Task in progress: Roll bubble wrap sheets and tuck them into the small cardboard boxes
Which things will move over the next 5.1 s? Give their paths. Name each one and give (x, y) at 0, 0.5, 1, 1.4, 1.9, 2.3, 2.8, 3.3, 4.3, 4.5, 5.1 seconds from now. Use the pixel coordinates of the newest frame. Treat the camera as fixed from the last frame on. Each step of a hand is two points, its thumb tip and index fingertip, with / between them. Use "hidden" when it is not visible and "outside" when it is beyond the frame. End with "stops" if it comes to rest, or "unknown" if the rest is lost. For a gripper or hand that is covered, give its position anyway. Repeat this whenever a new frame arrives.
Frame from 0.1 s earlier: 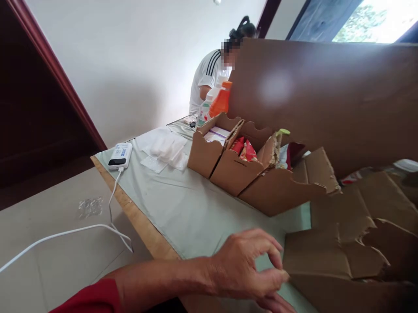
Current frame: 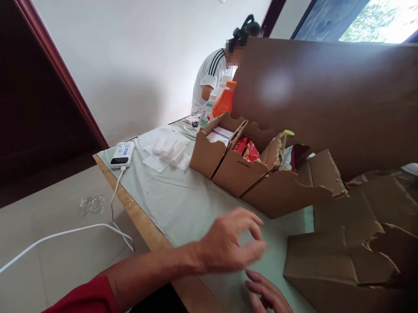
small bubble wrap sheet: (174, 148) (172, 149) (176, 169) (202, 204) (243, 236) (246, 246) (242, 245) (252, 266) (257, 283) (256, 270) (247, 258)
long bubble wrap sheet: hidden hidden hidden (177, 222) (193, 213) (181, 186) (174, 145) (174, 149) stops
left hand: (260, 240)/(256, 242) (180, 170)/(182, 161) (165, 173)/(165, 168) (176, 191)/(176, 182) (184, 230)/(179, 195) (169, 194)/(176, 191) (174, 156)/(178, 144) (215, 276)/(231, 265) (198, 282)/(230, 270) (213, 275)/(227, 265) (217, 265)/(227, 242)

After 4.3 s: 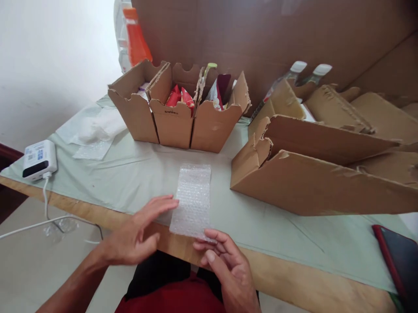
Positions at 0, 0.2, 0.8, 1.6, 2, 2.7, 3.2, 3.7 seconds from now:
cardboard box with red rice cracker bag: (317, 170) (317, 170) (317, 170) (317, 170) (317, 170) (317, 170) (317, 170) (322, 186)
small bubble wrap sheet: (193, 200) (192, 192) (189, 188) (192, 194) (192, 215) (242, 232) (414, 139) hidden
left hand: (161, 226)/(182, 203) (174, 214)/(184, 201) (177, 206)/(181, 185) (171, 210)/(173, 201) (191, 220)/(192, 212) (226, 228)/(222, 211) (283, 180)/(298, 182) (270, 190)/(293, 184)
right hand: (206, 244)/(203, 232) (215, 236)/(213, 217) (201, 211)/(191, 207) (200, 205)/(194, 200) (205, 223)/(205, 207) (272, 248)/(267, 239) outside (275, 158)/(267, 164)

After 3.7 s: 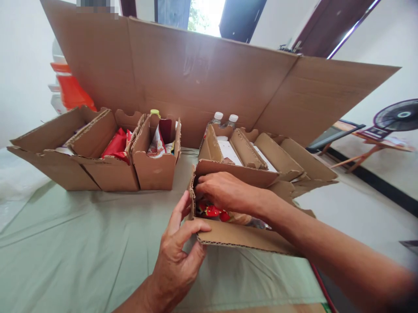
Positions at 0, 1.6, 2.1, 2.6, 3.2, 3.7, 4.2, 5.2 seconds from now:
cardboard box with red rice cracker bag: (243, 213) (234, 219) (178, 242) (213, 221) (222, 211) (217, 212) (199, 183) (195, 155)
left hand: (198, 235)/(211, 228) (175, 267)/(169, 222) (122, 252)/(131, 214) (171, 221)/(159, 188) (197, 247)/(189, 210) (188, 256)/(182, 213) (170, 211)/(170, 196) (181, 221)/(180, 199)
right hand: (207, 194)/(202, 200) (262, 263)/(265, 236) (238, 302)/(238, 264) (241, 258)/(233, 234) (231, 256)/(235, 246) (224, 257)/(231, 253) (207, 217)/(214, 213) (190, 196)/(188, 184)

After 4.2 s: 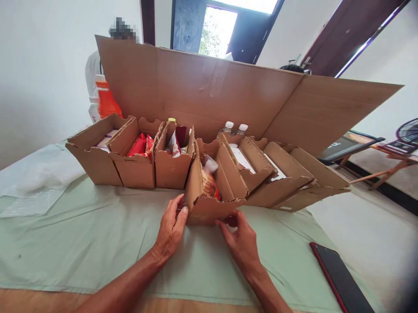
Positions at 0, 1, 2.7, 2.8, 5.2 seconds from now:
cardboard box with red rice cracker bag: (213, 184) (207, 152) stops
cardboard box with maroon and white pouch: (174, 156) (174, 156) (179, 245) (205, 231) (240, 191)
left hand: (186, 207)/(185, 195) (196, 217)/(194, 199) (137, 289)/(133, 255) (161, 276)/(161, 239) (126, 250)/(131, 229)
right hand: (220, 217)/(226, 215) (204, 196)/(202, 186) (243, 245)/(226, 244) (250, 268)/(245, 250) (48, 192)/(43, 193)

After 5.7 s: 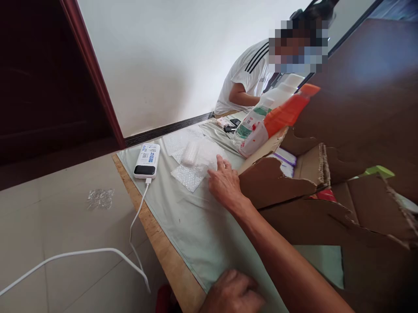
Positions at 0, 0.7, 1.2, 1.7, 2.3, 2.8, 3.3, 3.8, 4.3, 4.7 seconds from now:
long bubble wrap sheet: (209, 156) outside outside outside outside outside outside outside outside outside
left hand: outside/(263, 309) (224, 255)/(234, 241) outside outside outside outside outside outside outside outside/(268, 310)
right hand: (214, 177)/(209, 177) outside unknown

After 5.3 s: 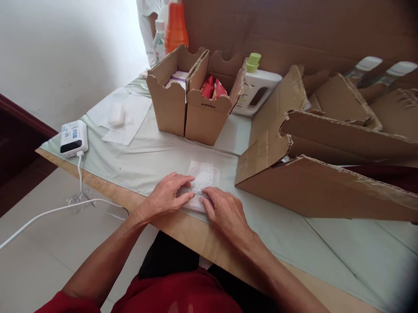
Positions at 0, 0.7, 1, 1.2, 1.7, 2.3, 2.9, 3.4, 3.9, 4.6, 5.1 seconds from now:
cardboard box with maroon and white pouch: (330, 171) (330, 171) (330, 171) (330, 171) (330, 171) (348, 187) (342, 190) (344, 187) (339, 181) (278, 170) (250, 185)
long bubble wrap sheet: (201, 185) (202, 189) (203, 185) (205, 194) (237, 233) hidden (382, 195) (313, 190) (350, 185) stops
left hand: (191, 193)/(196, 180) (191, 193)/(194, 183) (191, 186)/(192, 175) (192, 193)/(188, 177) (220, 234)/(234, 204) (293, 183)/(318, 188) (278, 188)/(316, 192) (282, 186)/(314, 191) (262, 195)/(258, 152) (237, 180)/(216, 153) (231, 247)/(201, 200)
right hand: (204, 197)/(202, 196) (207, 198)/(201, 195) (202, 202)/(199, 196) (210, 194)/(205, 192) (235, 243)/(234, 221) outside (413, 210)/(402, 210) (341, 198)/(337, 202) outside (343, 224)/(324, 219) (311, 191)/(309, 170)

